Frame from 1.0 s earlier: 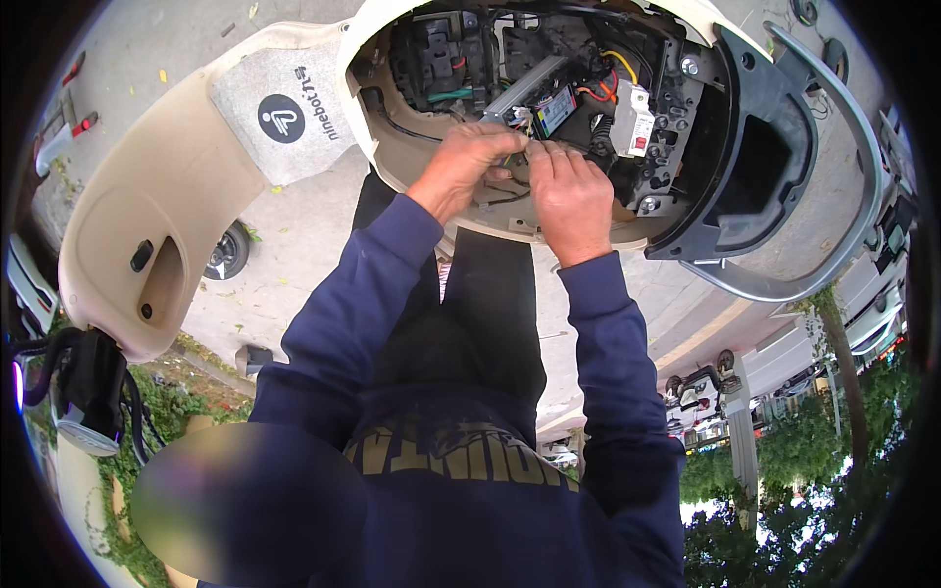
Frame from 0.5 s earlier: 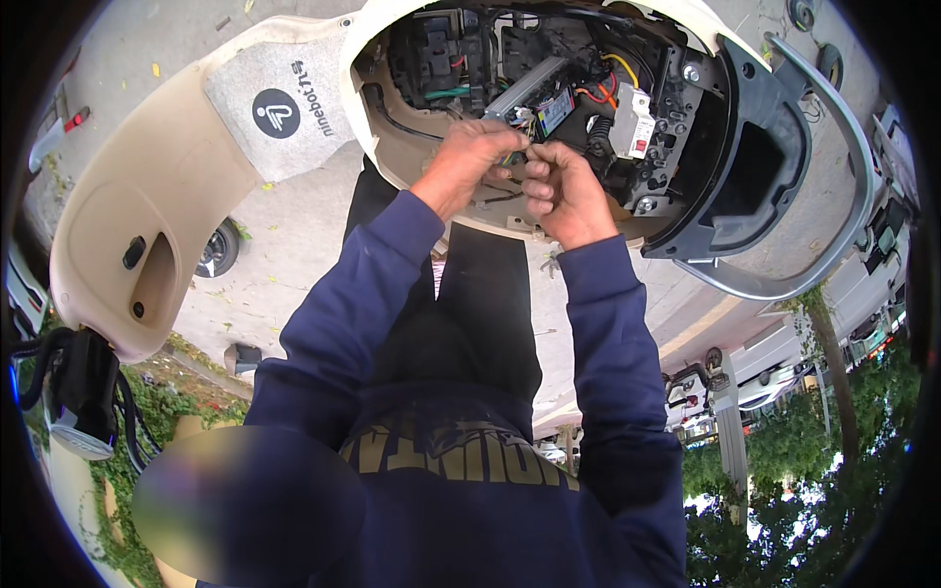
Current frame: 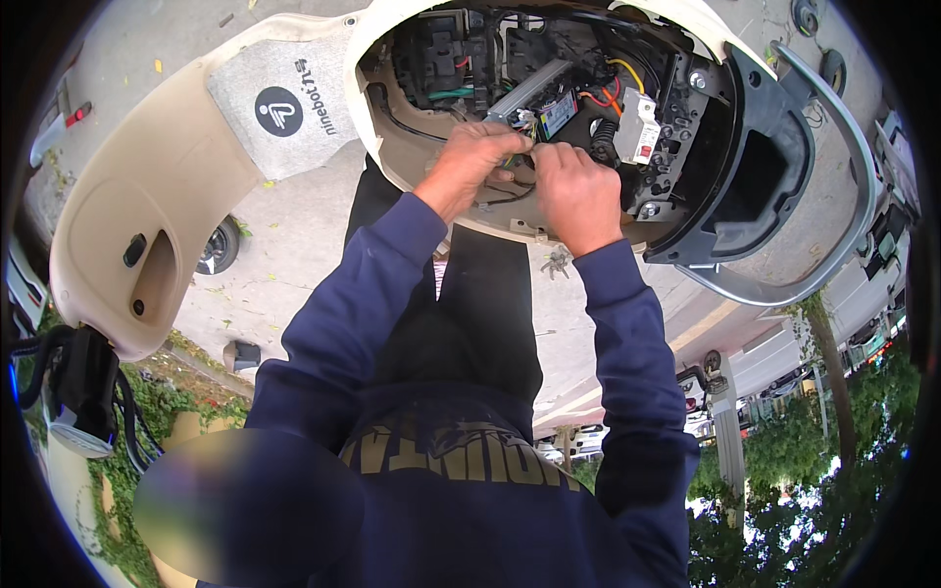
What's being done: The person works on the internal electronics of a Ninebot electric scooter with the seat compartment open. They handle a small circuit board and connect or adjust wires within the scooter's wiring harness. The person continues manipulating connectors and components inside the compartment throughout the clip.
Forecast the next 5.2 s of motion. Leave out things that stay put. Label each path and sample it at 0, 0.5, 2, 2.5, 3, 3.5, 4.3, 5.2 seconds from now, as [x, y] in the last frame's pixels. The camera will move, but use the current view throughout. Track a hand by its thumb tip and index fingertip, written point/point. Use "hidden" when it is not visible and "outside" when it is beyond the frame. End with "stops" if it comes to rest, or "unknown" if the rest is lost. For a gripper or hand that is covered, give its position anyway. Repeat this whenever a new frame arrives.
left hand: [525, 138]/[527, 146] [516, 133]/[527, 133] [505, 150]/[502, 140] [506, 147]/[502, 141] [512, 146]/[506, 141] [511, 147]/[508, 145] stops
right hand: [546, 165]/[544, 147] [558, 138]/[563, 155] [559, 162]/[579, 144] [542, 135]/[547, 133] [530, 147]/[532, 145] [528, 149]/[533, 148] [533, 148]/[531, 156] [530, 152]/[518, 165]

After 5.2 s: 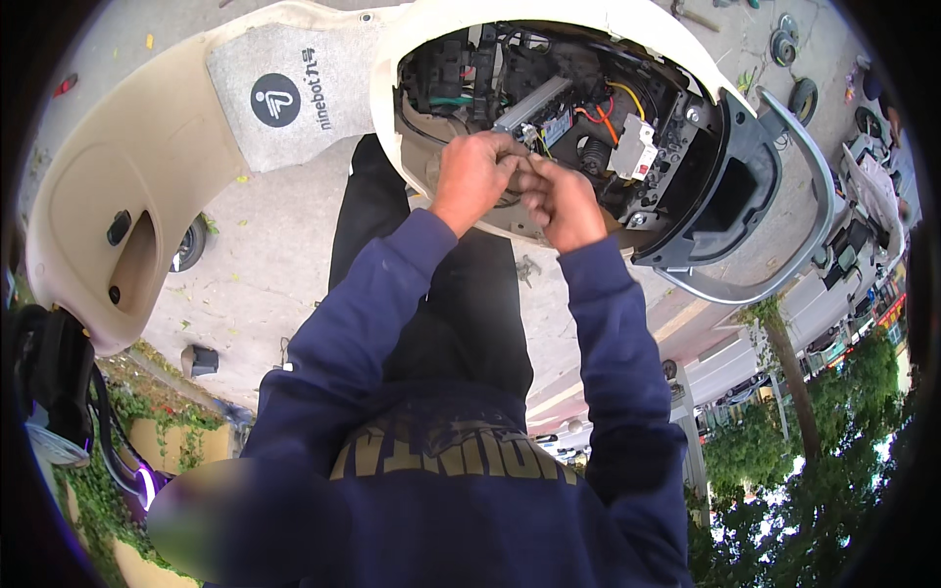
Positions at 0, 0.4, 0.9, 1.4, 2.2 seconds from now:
bundle of thin coloured wires: [529, 148] [527, 148] [527, 144] [493, 140] [456, 124]
left hand: [518, 161]/[520, 155] [518, 158]/[519, 152] [514, 158]/[514, 151] [476, 135]/[468, 122] [440, 109]/[433, 95]
right hand: [534, 162]/[521, 173] [535, 174]/[540, 163] [531, 176]/[539, 168] [522, 201]/[538, 204] [523, 190]/[539, 194]

